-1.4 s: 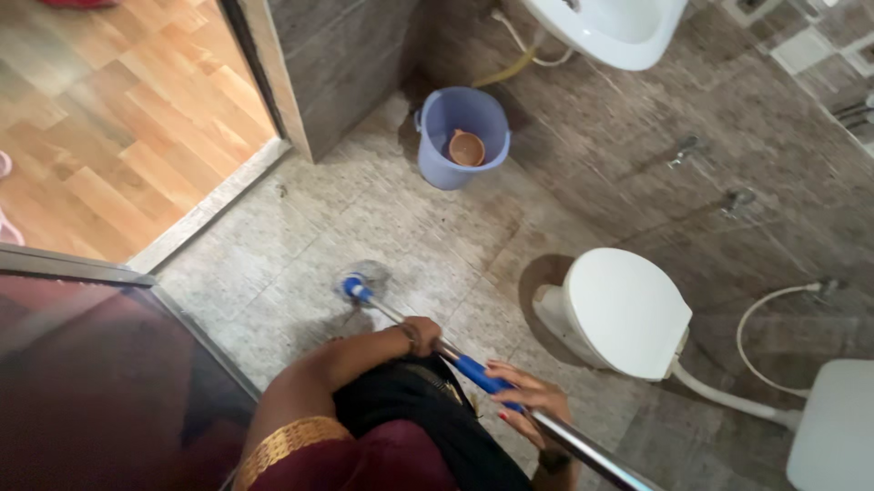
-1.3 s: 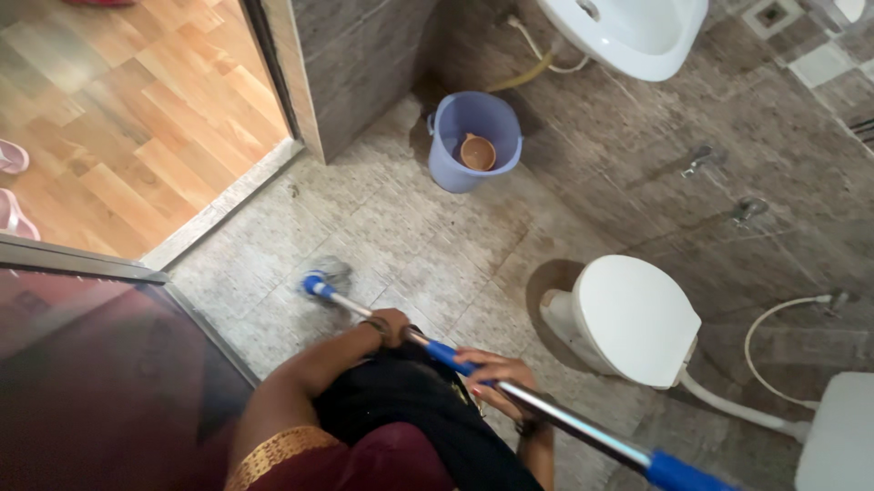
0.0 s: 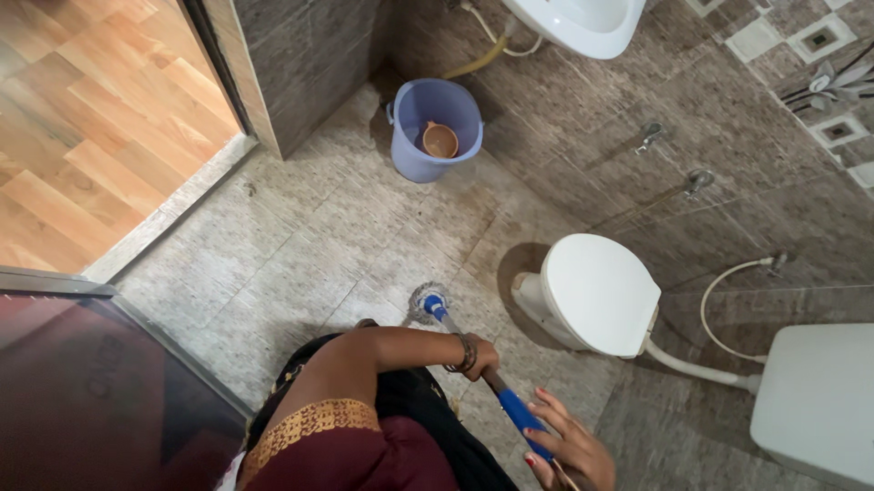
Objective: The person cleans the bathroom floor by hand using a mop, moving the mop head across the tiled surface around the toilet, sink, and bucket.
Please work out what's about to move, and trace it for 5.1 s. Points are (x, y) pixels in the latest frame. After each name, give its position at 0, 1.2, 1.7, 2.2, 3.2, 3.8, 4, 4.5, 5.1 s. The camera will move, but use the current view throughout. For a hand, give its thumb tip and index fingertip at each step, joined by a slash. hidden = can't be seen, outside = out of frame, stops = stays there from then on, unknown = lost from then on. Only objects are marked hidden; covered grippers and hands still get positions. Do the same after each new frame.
mop with blue and steel handle: (516, 408) (470, 379) (525, 399) (403, 348) (497, 366) (394, 330) (389, 334) (484, 369) (507, 354)
left hand: (473, 373)/(482, 376) (401, 355)/(405, 349) (470, 359)/(478, 358) (358, 340)/(361, 337) (450, 332)/(455, 331) (344, 329)/(349, 324) (337, 333)/(341, 326) (436, 345)/(442, 342) (468, 326)/(476, 328)
right hand: (523, 450)/(529, 431) (497, 407)/(498, 385) (541, 433)/(543, 415) (431, 384)/(430, 369) (487, 366)/(491, 354) (410, 345)/(407, 331) (404, 348)/(402, 335) (503, 381)/(503, 373) (509, 374)/(514, 366)

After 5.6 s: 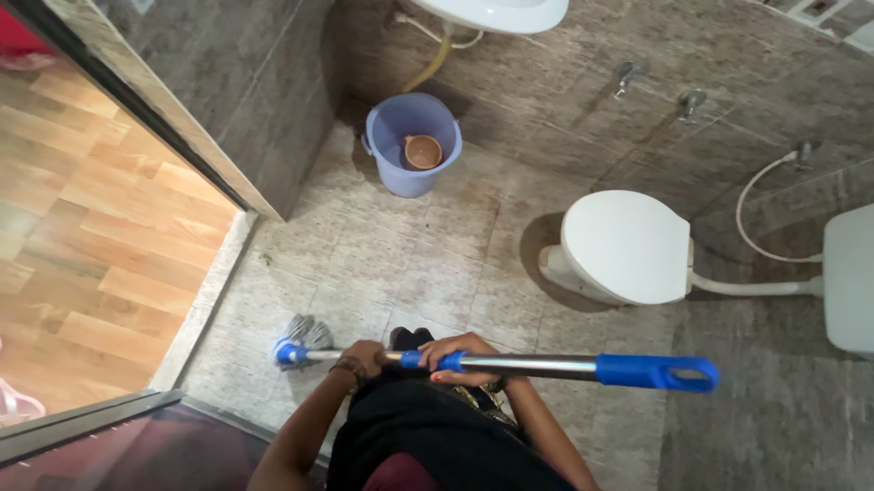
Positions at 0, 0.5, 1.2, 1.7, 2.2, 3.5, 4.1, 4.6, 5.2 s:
mop with blue and steel handle: (421, 360) (432, 357) (499, 311) (437, 326) (519, 300) (436, 241) (428, 247) (405, 265) (531, 302)
left hand: (385, 356)/(383, 358) (392, 351)/(394, 346) (465, 297)/(468, 293) (395, 332)/(397, 325) (473, 290)/(473, 286) (408, 240)/(408, 236) (412, 239)/(413, 238) (377, 271)/(378, 269) (496, 287)/(500, 285)
right hand: (434, 381)/(432, 371) (438, 375)/(443, 371) (507, 335)/(511, 327) (468, 333)/(468, 321) (537, 312)/(540, 304) (432, 241)/(436, 235) (419, 251)/(428, 246) (413, 266)/(416, 260) (535, 312)/(543, 308)

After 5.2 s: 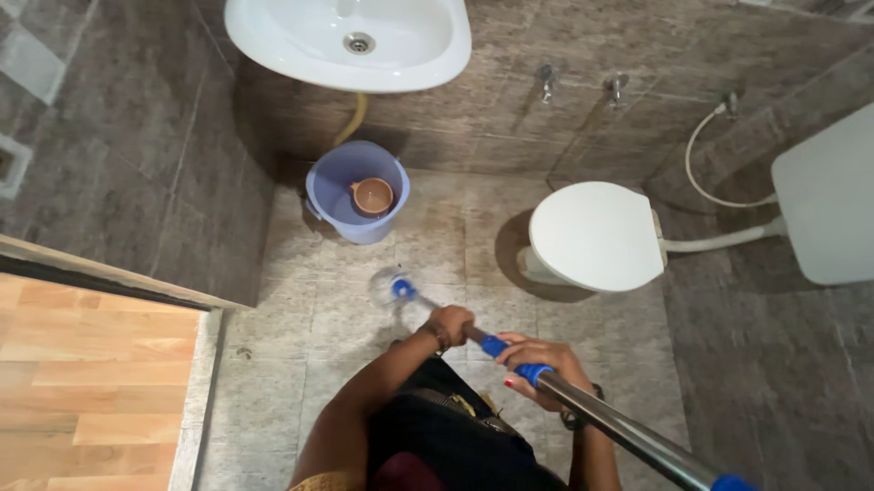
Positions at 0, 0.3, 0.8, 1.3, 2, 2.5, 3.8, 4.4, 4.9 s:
mop with blue and steel handle: (500, 351) (528, 352) (458, 370) (507, 347) (463, 364) (376, 419) (413, 406) (557, 386) (516, 386)
left hand: (465, 333)/(468, 329) (493, 333)/(501, 328) (419, 369)/(417, 365) (454, 348)/(451, 343) (425, 354)/(426, 351) (341, 426)/(340, 422) (368, 416)/(366, 410) (500, 365)/(505, 359) (467, 381)/(470, 378)
right hand: (501, 381)/(508, 371) (534, 380)/(541, 367) (487, 383)/(489, 373) (538, 374)/(533, 349) (475, 403)/(470, 382) (389, 444)/(381, 430) (425, 425)/(414, 415) (571, 416)/(564, 397) (548, 416)/(536, 402)

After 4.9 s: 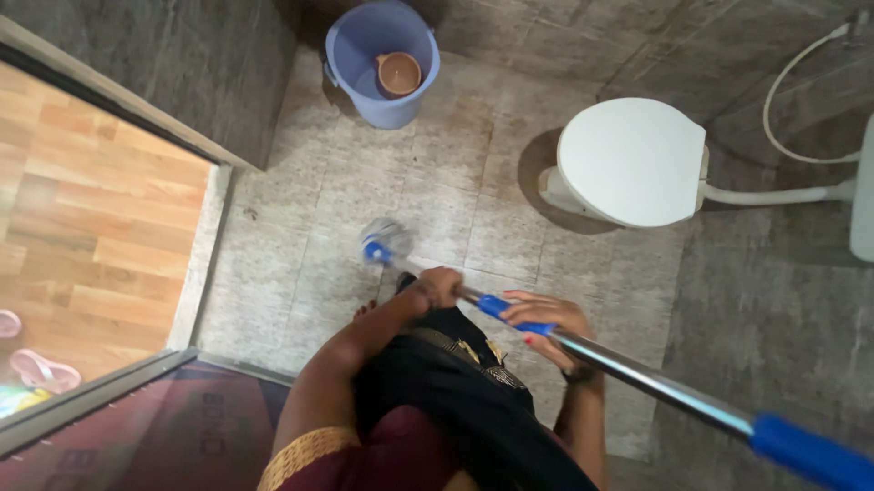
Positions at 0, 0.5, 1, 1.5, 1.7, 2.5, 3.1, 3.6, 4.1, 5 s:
mop with blue and steel handle: (500, 308) (428, 312) (539, 330) (521, 313) (474, 299) (543, 322) (561, 320) (453, 296) (545, 315) (483, 300)
left hand: (454, 296)/(457, 293) (394, 311)/(386, 305) (489, 303)/(492, 299) (484, 297)/(489, 294) (437, 296)/(436, 291) (492, 297)/(496, 293) (518, 297)/(523, 291) (420, 290)/(417, 285) (486, 292)/(486, 287) (444, 285)/(441, 280)
right hand: (523, 341)/(514, 325) (453, 327)/(449, 321) (569, 370)/(562, 357) (539, 345)/(536, 327) (497, 319)/(490, 309) (577, 358)/(573, 346) (585, 359)/(584, 342) (484, 317)/(480, 309) (591, 343)/(586, 336) (516, 334)/(510, 324)

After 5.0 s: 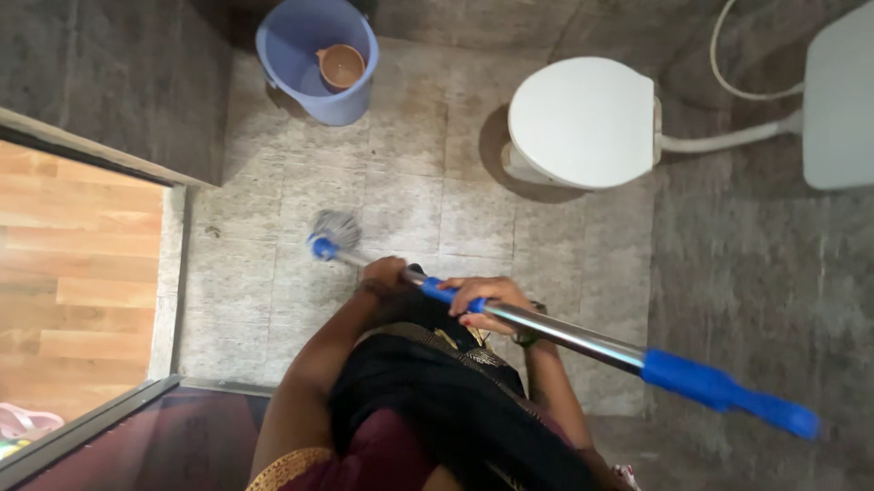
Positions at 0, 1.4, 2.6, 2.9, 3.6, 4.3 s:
mop with blue and steel handle: (441, 291) (460, 288) (518, 292) (507, 288) (385, 289) (465, 252)
left hand: (410, 278)/(406, 274) (428, 272)/(429, 267) (483, 260)/(488, 258) (470, 268)/(477, 266) (354, 286)/(353, 274) (438, 221)/(439, 221)
right hand: (462, 324)/(458, 314) (473, 327)/(468, 310) (529, 332)/(528, 320) (525, 324)/(524, 313) (403, 301)/(392, 286) (465, 269)/(463, 255)

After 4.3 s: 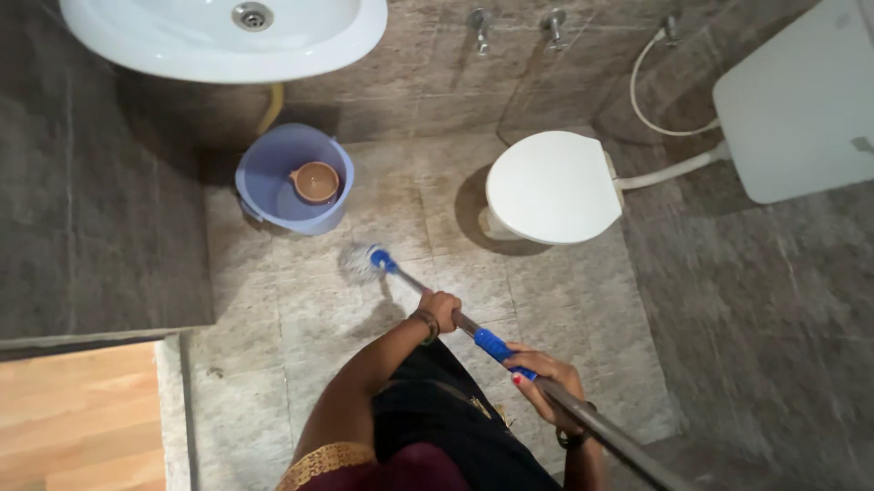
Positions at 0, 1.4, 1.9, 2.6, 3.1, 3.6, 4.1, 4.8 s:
mop with blue and steel handle: (497, 348) (440, 338) (412, 339) (412, 346) (563, 325) (532, 319) (445, 340) (537, 330)
left hand: (454, 317)/(455, 316) (402, 323)/(401, 320) (385, 326)/(386, 322) (373, 360)/(371, 358) (505, 299)/(507, 296) (489, 302)/(489, 298) (401, 343)/(398, 340) (492, 311)/(496, 305)
right hand: (514, 375)/(508, 363) (454, 366)/(447, 358) (417, 381)/(409, 368) (439, 352)/(432, 346) (592, 352)/(589, 342) (561, 349)/(554, 335) (479, 353)/(470, 340) (552, 365)/(545, 350)

